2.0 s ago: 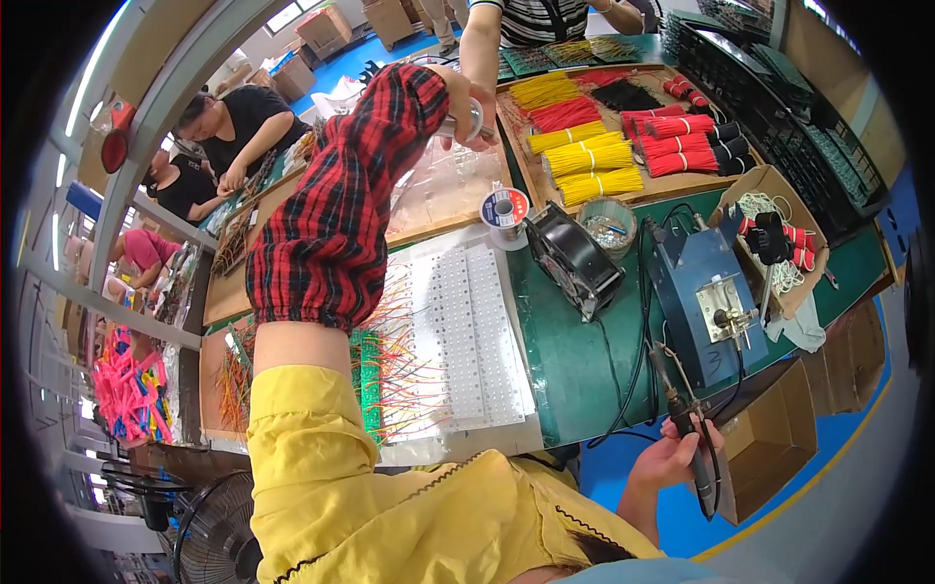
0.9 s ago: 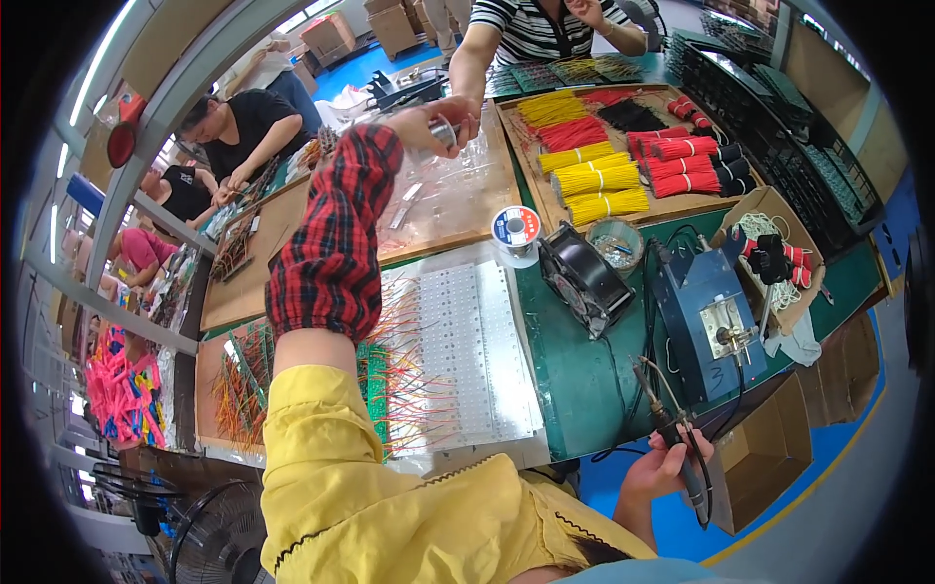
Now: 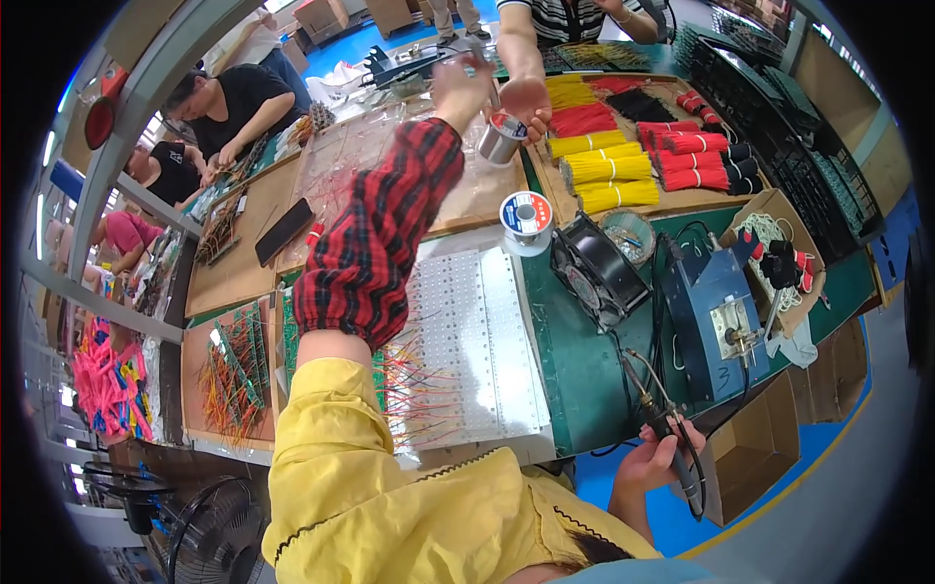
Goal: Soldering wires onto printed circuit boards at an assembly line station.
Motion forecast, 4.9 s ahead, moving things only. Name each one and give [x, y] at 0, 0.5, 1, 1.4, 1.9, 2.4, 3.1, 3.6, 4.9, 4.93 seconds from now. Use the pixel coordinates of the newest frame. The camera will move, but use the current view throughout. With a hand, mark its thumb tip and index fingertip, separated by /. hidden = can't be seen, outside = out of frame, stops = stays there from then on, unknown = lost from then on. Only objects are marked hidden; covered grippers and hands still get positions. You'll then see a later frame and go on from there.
soldering iron with feed tube: [665, 435] [668, 445] [673, 451] [672, 452] [694, 443] [750, 381] [754, 361] [760, 356] [790, 317] [791, 313]
white solder wire spool with metal axle: [526, 222] [526, 222] [526, 222] [526, 213] [512, 169] [665, 280] [697, 344] [688, 360] [762, 233] [761, 231]
left hand: [499, 71]/[483, 68] [527, 185]/[530, 145] [537, 222]/[551, 189] [517, 211]/[521, 168] [486, 157]/[492, 151] [636, 259]/[635, 249] [623, 296]/[642, 332] [612, 436]/[721, 299] [713, 266]/[800, 216] [715, 259]/[799, 217]
right hand: [670, 435]/[681, 421] [672, 451]/[684, 435] [675, 459]/[688, 442] [674, 461]/[687, 443] [695, 460]/[708, 441] [659, 367]/[756, 354] [646, 374]/[752, 333] [639, 408]/[750, 344] [748, 303]/[779, 294] [748, 299]/[777, 291]

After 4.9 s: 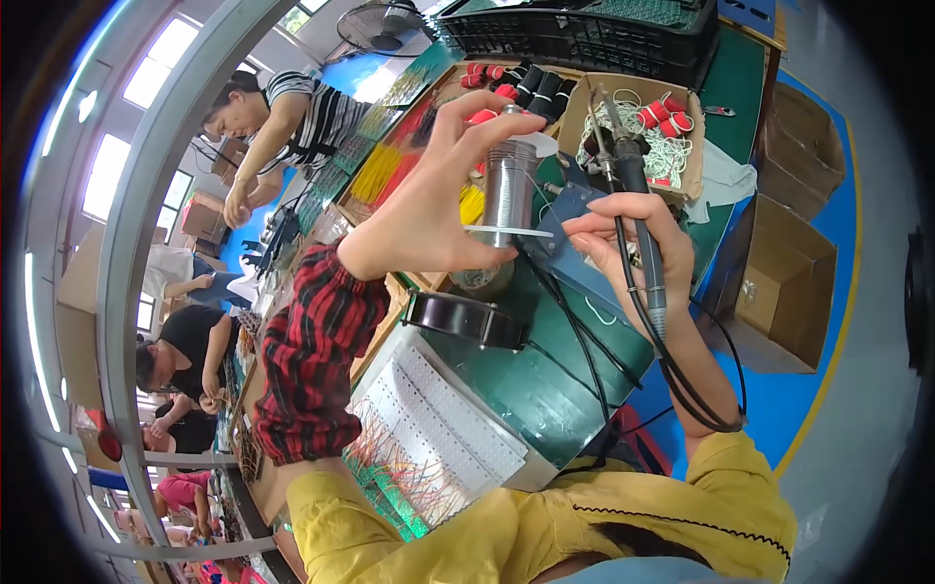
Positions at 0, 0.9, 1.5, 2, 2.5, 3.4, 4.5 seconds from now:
soldering iron with feed tube: [638, 204] [607, 175] [638, 180] [642, 189] [645, 188] [626, 182] [628, 177]
white solder wire spool with metal axle: [510, 187] [503, 188] [522, 200] [531, 200] [532, 201] [522, 205] [532, 199]
left hand: [507, 246]/[538, 125] [490, 229]/[538, 153] [500, 231]/[562, 166] [505, 234]/[579, 152] [506, 235]/[578, 151] [542, 186]/[540, 171] [541, 207]/[576, 165]
right hand: [579, 240]/[600, 202] [584, 201]/[575, 177] [601, 209]/[597, 187] [604, 208]/[603, 189] [604, 211]/[605, 188] [596, 207]/[594, 186] [596, 202]/[592, 181]

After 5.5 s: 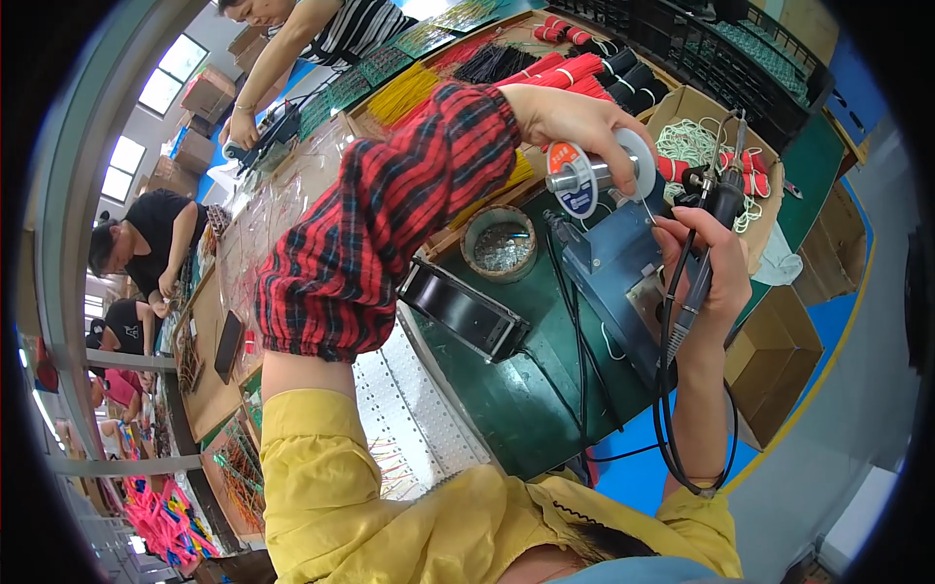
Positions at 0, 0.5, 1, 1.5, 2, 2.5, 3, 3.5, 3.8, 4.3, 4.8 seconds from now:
soldering iron with feed tube: [713, 234] [718, 234] [719, 229] [718, 234] [724, 234] [719, 241] [719, 244] [724, 245] [750, 269] [755, 321] [768, 332]
white solder wire spool with metal axle: [600, 172] [615, 185] [613, 195] [617, 210] stops
left hand: [633, 195]/[654, 174] [643, 194]/[654, 164] [642, 203]/[650, 163] [623, 225]/[644, 174] [622, 186]/[606, 132] [599, 193]/[609, 203] [573, 61]/[560, 84] [631, 122]/[610, 139] [616, 196]/[607, 166] [686, 308]/[702, 287] [620, 236]/[635, 234]
right hand: [670, 234]/[686, 212] [675, 232]/[693, 213] [675, 233]/[691, 213] [671, 241]/[689, 223] [675, 237]/[692, 219] [672, 240]/[690, 222] [672, 237]/[689, 220] [679, 239]/[701, 223] [699, 266]/[723, 253] [705, 305]/[737, 292] [716, 321]/[748, 314]

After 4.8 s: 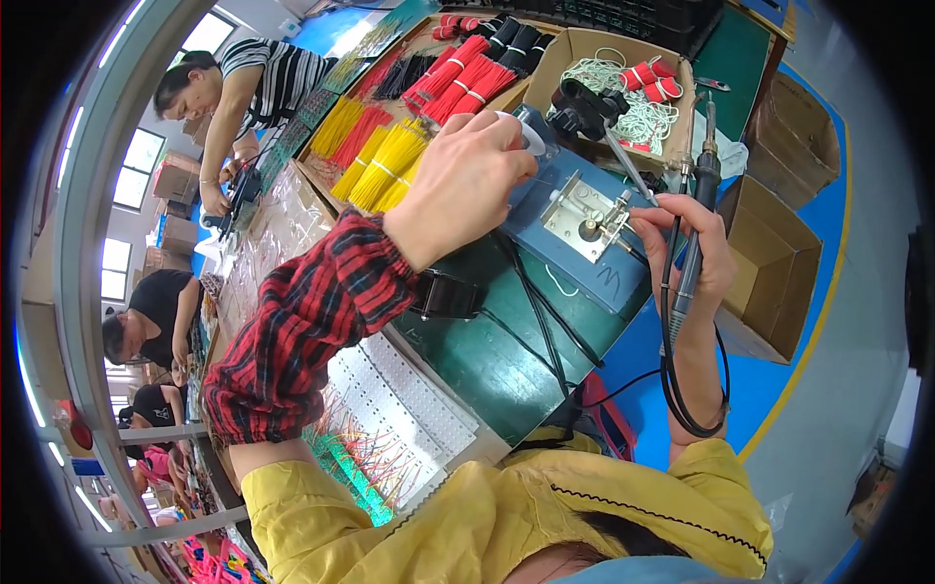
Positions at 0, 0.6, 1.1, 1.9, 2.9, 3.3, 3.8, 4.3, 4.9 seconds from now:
soldering iron with feed tube: [700, 212] [710, 215] [702, 210] [572, 139] [561, 122] [452, 289] [527, 240] [488, 310] [492, 313]
white solder wire spool with metal axle: [517, 140] [517, 140] [500, 156] [503, 145] [443, 119] [269, 325] [337, 440] [372, 451] [421, 425]
left hand: [513, 177]/[525, 171] [508, 115]/[500, 100] [492, 124]/[488, 127] [520, 137]/[521, 153] [438, 93]/[464, 105] [244, 326]/[270, 306] [315, 450]/[328, 424] [345, 461]/[358, 433] [429, 457]/[394, 434]
right hand: [641, 222]/[664, 199] [651, 222]/[677, 201] [644, 219]/[668, 197] [572, 168]/[551, 141] [542, 162]/[547, 121] [480, 274]/[476, 218] [545, 214]/[519, 213] [522, 282]/[486, 291] [381, 420]/[380, 448]

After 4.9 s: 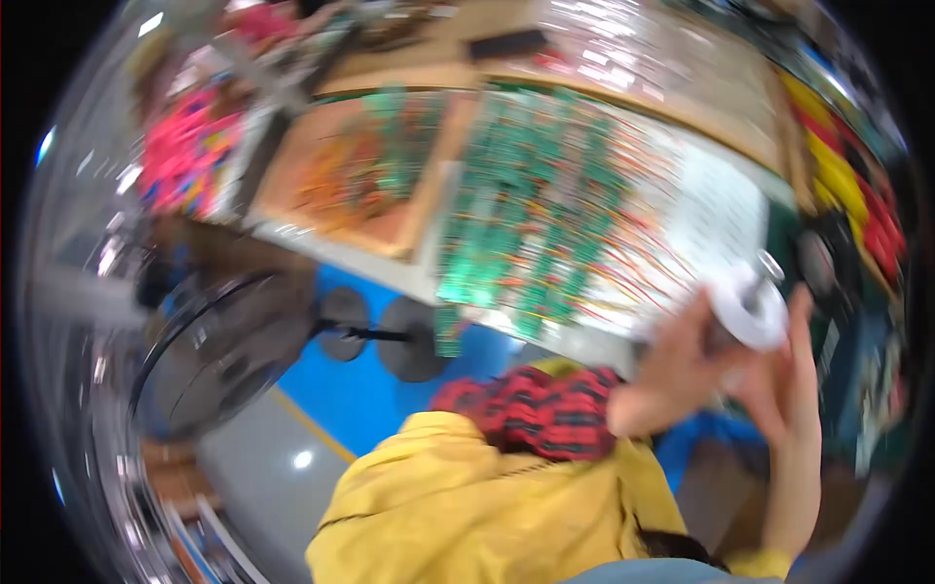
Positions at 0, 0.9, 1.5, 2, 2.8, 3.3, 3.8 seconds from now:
white solder wire spool with metal axle: [742, 311] [716, 329] [665, 272] [667, 269] [730, 342] [753, 385] [724, 365]
left hand: [720, 338]/[710, 283] [707, 349]/[694, 275] [687, 288]/[662, 238] [685, 277]/[683, 253] [745, 360]/[739, 320] [694, 277]/[766, 338] [676, 272]/[748, 333]
right hand: [783, 283]/[718, 281] [727, 341]/[695, 299] [662, 343]/[666, 299] [682, 342]/[715, 285] [716, 388]/[747, 268] [753, 428]/[757, 326] [751, 436]/[693, 293]

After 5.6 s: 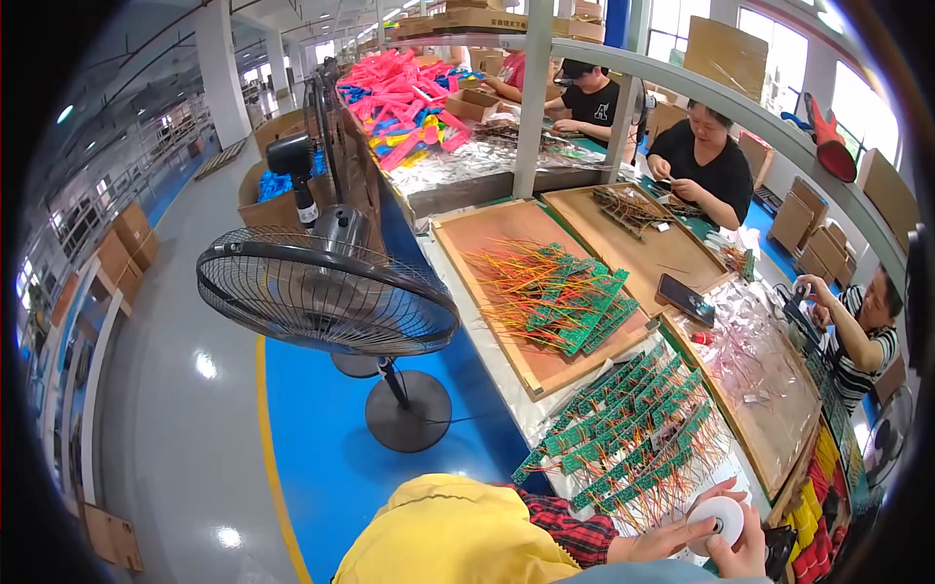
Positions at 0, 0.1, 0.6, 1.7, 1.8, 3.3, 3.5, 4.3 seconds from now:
white solder wire spool with metal axle: [716, 526] [717, 540] outside [819, 556] [824, 552] hidden hidden outside
left hand: [709, 518]/[736, 487] [709, 530]/[735, 494] [725, 575]/[740, 560] outside outside/[792, 542] unknown
right hand: [711, 534]/[725, 500] [707, 542]/[725, 507] outside unknown

